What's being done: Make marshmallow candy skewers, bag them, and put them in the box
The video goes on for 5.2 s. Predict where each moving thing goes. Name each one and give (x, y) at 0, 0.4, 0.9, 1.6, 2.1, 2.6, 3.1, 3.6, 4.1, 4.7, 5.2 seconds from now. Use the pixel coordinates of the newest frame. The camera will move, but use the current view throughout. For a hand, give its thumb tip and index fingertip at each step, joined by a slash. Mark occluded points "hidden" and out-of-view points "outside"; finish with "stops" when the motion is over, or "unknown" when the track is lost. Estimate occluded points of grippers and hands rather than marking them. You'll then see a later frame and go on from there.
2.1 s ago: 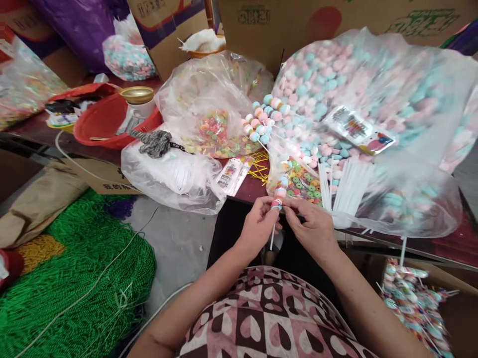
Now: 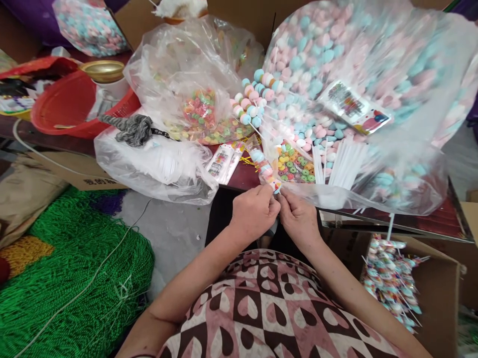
marshmallow skewer in clear printed wrapper: (266, 172) (272, 173) (257, 182) (263, 177) (271, 178) (276, 178) (279, 182) (284, 186) stops
left hand: (267, 198)/(270, 204) (270, 192)/(271, 196) (260, 168)/(260, 172) (276, 192)/(278, 194) (283, 198)/(282, 201) (280, 197)/(279, 200) (279, 200)/(281, 200) (279, 200)/(281, 195) (279, 202)/(278, 211) (279, 200)/(285, 192) (282, 201)/(281, 203)
right hand: (279, 196)/(271, 188) (283, 198)/(277, 187) (281, 206)/(270, 202) (290, 197)/(282, 192) (287, 197)/(278, 197) (287, 204)/(281, 206) (285, 198)/(278, 194) (285, 205)/(279, 202) (285, 207)/(280, 208) (286, 203)/(280, 198) (286, 203)/(279, 202)

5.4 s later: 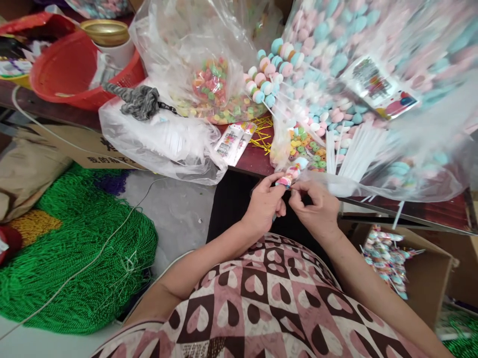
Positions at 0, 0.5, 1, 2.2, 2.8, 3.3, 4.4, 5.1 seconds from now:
marshmallow skewer in clear printed wrapper: (293, 173) (304, 173) (297, 170) (298, 169) (296, 176) (298, 184) (284, 178) (280, 178)
left hand: (289, 183)/(289, 176) (298, 185)/(294, 192) (292, 191)/(295, 176) (299, 190)/(299, 190) (295, 193)/(299, 181) (297, 179)/(301, 183) (297, 179)/(291, 178) (295, 175)/(284, 174)
right hand: (296, 190)/(291, 191) (301, 192)/(295, 192) (301, 187)/(296, 185) (302, 189)/(297, 186) (300, 195)/(296, 197) (301, 197)/(302, 202) (309, 196)/(301, 193) (312, 196)/(307, 199)

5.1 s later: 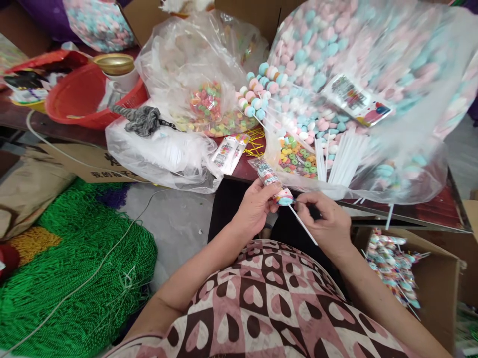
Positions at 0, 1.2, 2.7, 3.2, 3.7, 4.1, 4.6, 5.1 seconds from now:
marshmallow skewer in clear printed wrapper: (273, 184) (276, 174) (266, 181) (290, 169) (282, 169) (278, 173) (273, 173) (277, 178)
left hand: (285, 180)/(276, 180) (275, 191)/(277, 196) (272, 175)/(280, 179) (291, 192)/(292, 195) (283, 193)/(288, 197) (278, 181)/(284, 188) (290, 188)/(288, 187) (287, 196)/(288, 198)
right hand: (304, 200)/(299, 203) (292, 201)/(286, 192) (294, 206)/(284, 195) (306, 202)/(300, 183) (294, 208)/(292, 185) (289, 204)/(278, 201) (287, 209)/(279, 197) (289, 193)/(280, 191)

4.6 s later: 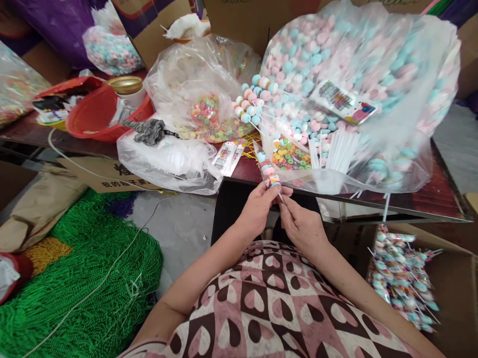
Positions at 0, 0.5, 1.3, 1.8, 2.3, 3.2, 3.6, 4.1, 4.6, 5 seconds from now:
marshmallow skewer in clear printed wrapper: (268, 172) (272, 177) (284, 179) (283, 179) (285, 180) (284, 180) (283, 178) (284, 179) (276, 171) (280, 167)
left hand: (284, 184)/(283, 185) (282, 193)/(283, 195) (284, 192)/(286, 194) (285, 192)/(288, 190) (278, 196)/(281, 187) (282, 193)/(284, 189) (281, 193)/(283, 188) (280, 193)/(281, 187) (278, 188)/(277, 193) (280, 190)/(280, 187)
right hand: (283, 205)/(277, 195) (284, 189)/(276, 188) (286, 191)/(284, 195) (286, 189)/(281, 186) (284, 190)/(282, 195) (289, 192)/(284, 189) (288, 190)/(283, 191) (288, 192)/(285, 198) (287, 201)/(282, 202) (275, 208)/(270, 212)

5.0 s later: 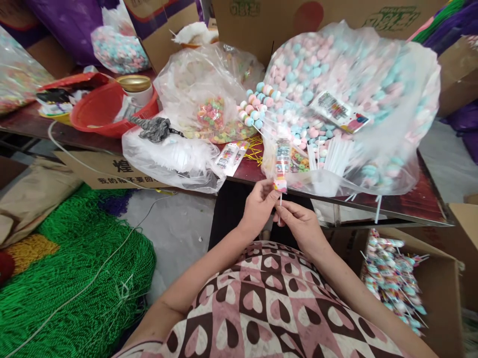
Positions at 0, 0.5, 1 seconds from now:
right hand: (275, 205)/(271, 210) (278, 204)/(272, 202) (284, 198)/(278, 195)

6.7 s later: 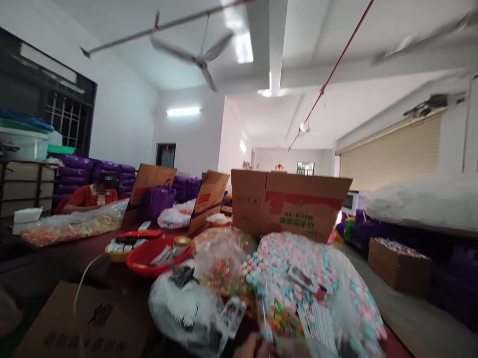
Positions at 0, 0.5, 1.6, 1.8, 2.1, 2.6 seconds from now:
marshmallow skewer in clear printed wrapper: hidden (278, 305) (258, 315) (261, 319) (264, 321) (267, 320)
left hand: (266, 322)/(268, 320) (271, 335)/(275, 339) (257, 298)/(258, 298) (259, 302)/(261, 302) (263, 304)/(265, 304) (263, 301)/(267, 306)
right hand: (250, 280)/(250, 270) (284, 351)/(277, 352) (281, 350)/(274, 341) (281, 343)/(277, 339) (280, 346)/(278, 342) (280, 346)/(281, 353)

